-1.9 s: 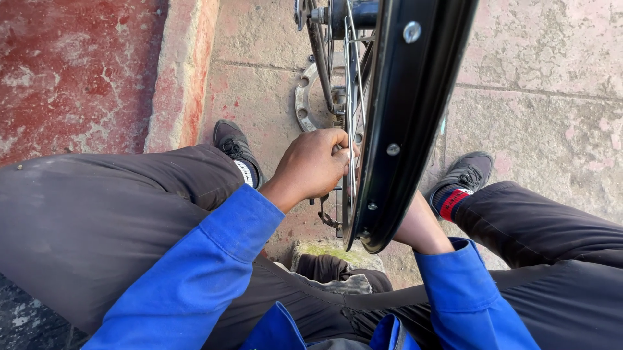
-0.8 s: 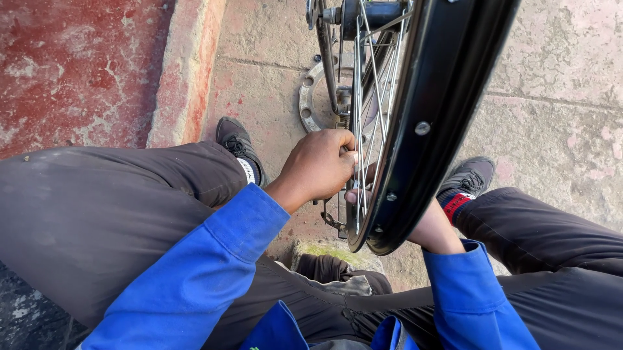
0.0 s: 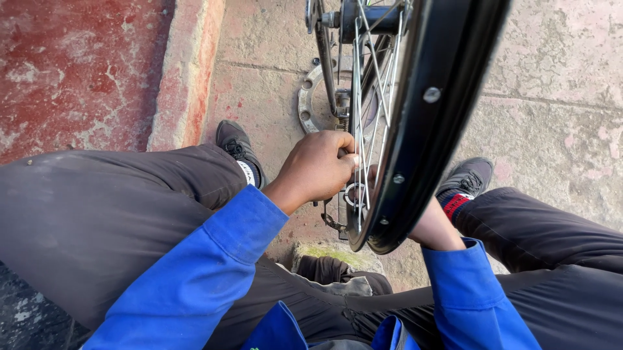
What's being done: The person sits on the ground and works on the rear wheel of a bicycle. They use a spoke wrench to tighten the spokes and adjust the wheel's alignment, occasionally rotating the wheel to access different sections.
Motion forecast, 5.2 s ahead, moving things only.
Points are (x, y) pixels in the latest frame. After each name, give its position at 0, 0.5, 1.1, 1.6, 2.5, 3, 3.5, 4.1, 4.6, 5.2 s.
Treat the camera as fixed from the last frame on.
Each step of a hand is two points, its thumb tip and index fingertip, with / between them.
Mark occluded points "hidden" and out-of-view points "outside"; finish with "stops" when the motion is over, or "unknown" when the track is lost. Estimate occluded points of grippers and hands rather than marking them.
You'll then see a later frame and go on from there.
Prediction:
black-rimmed bicycle wheel: (413, 107) (413, 108) (414, 106) (402, 104) (396, 103) (402, 102) (416, 105) (410, 105) stops
left hand: (351, 159)/(355, 166) (350, 159)/(355, 167) (355, 169)/(353, 183) (352, 184)/(342, 191) (351, 165)/(349, 167) (357, 155)/(365, 161) (367, 158)/(369, 168) (358, 156)/(365, 167) (359, 158)/(366, 169) (365, 156)/(369, 168)
right hand: (353, 185)/(361, 172) (360, 178)/(365, 168) (362, 179)/(367, 168) (363, 181)/(369, 170) (363, 188)/(369, 174) (363, 189)/(369, 175) (362, 190)/(368, 175) (362, 191)/(368, 173) (362, 190)/(368, 172) (350, 210)/(362, 177)

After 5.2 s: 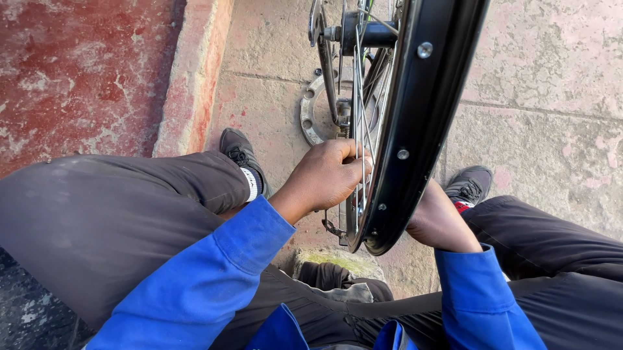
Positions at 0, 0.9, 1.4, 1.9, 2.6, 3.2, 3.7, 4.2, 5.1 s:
round metal spoke wrench: hidden (358, 208) (360, 209) (375, 190) hidden hidden hidden hidden hidden
right hand: (350, 214)/(362, 182) (362, 215)/(370, 207) (372, 209)/(377, 204) (397, 186)/(402, 189) (374, 191)/(391, 204) (370, 197)/(385, 209) (373, 204)/(380, 207) (372, 211)/(371, 206) (382, 219)/(378, 207)

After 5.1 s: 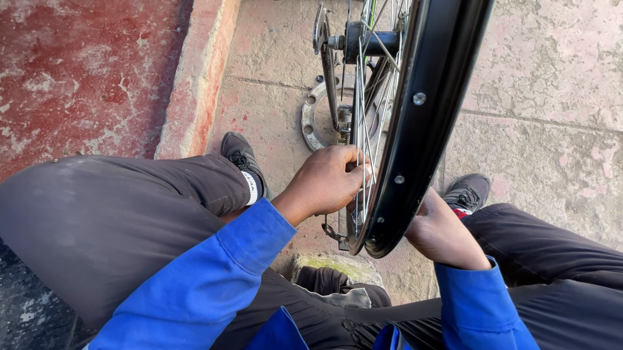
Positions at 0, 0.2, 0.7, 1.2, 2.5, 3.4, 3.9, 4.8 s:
black-rimmed bicycle wheel: (407, 115) (405, 115) (406, 115) (405, 115) (397, 106) (394, 92) (394, 123) (398, 132)
left hand: (361, 167)/(364, 176) (360, 167)/(365, 172) (362, 169)/(366, 174) (366, 168)/(369, 172) (362, 168)/(360, 177) (362, 163)/(363, 171) (369, 164)/(362, 181) (321, 110)/(331, 131)
right hand: (381, 220)/(377, 208) (381, 219)/(378, 206) (375, 217)/(374, 201) (371, 217)/(372, 200) (357, 216)/(361, 206) (357, 211)/(368, 211) (414, 158)/(420, 160) (426, 167)/(430, 156)

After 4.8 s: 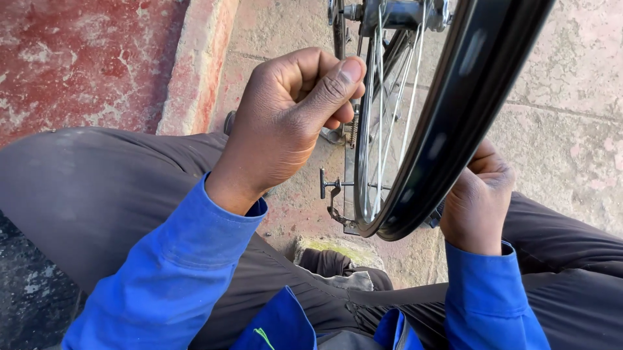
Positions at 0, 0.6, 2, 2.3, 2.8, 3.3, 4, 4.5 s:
black-rimmed bicycle wheel: (433, 102) (443, 106) (416, 115) (418, 113) (410, 119) (404, 119) (421, 108) (419, 109)
round metal spoke wrench: hidden hidden (435, 156) (430, 156) (433, 156) (431, 156) (422, 157) (420, 159)
left hand: (352, 75)/(356, 102) (382, 126)/(365, 136) (330, 139)/(326, 140) (346, 141)/(332, 140) (374, 149)/(354, 150) (380, 147)/(360, 157) (350, 129)/(345, 136) (349, 123)/(341, 133)
right hand: (443, 151)/(448, 139) (451, 147)/(448, 141) (426, 150)/(427, 140) (431, 151)/(425, 143) (427, 149)/(422, 139) (427, 149)/(423, 138) (417, 149)/(414, 141) (418, 154)/(415, 143)

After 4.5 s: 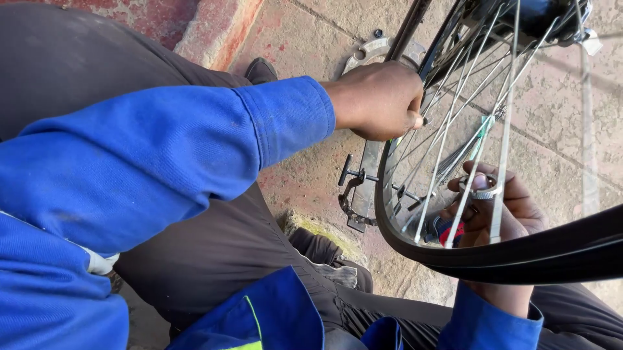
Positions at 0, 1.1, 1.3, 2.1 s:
left hand: (413, 119)/(398, 127) (415, 132)/(408, 130) (409, 132)/(407, 130) (441, 121)/(461, 129)
right hand: (484, 180)/(481, 168) (484, 182)/(477, 171) (483, 179)/(473, 167) (472, 180)/(467, 169)

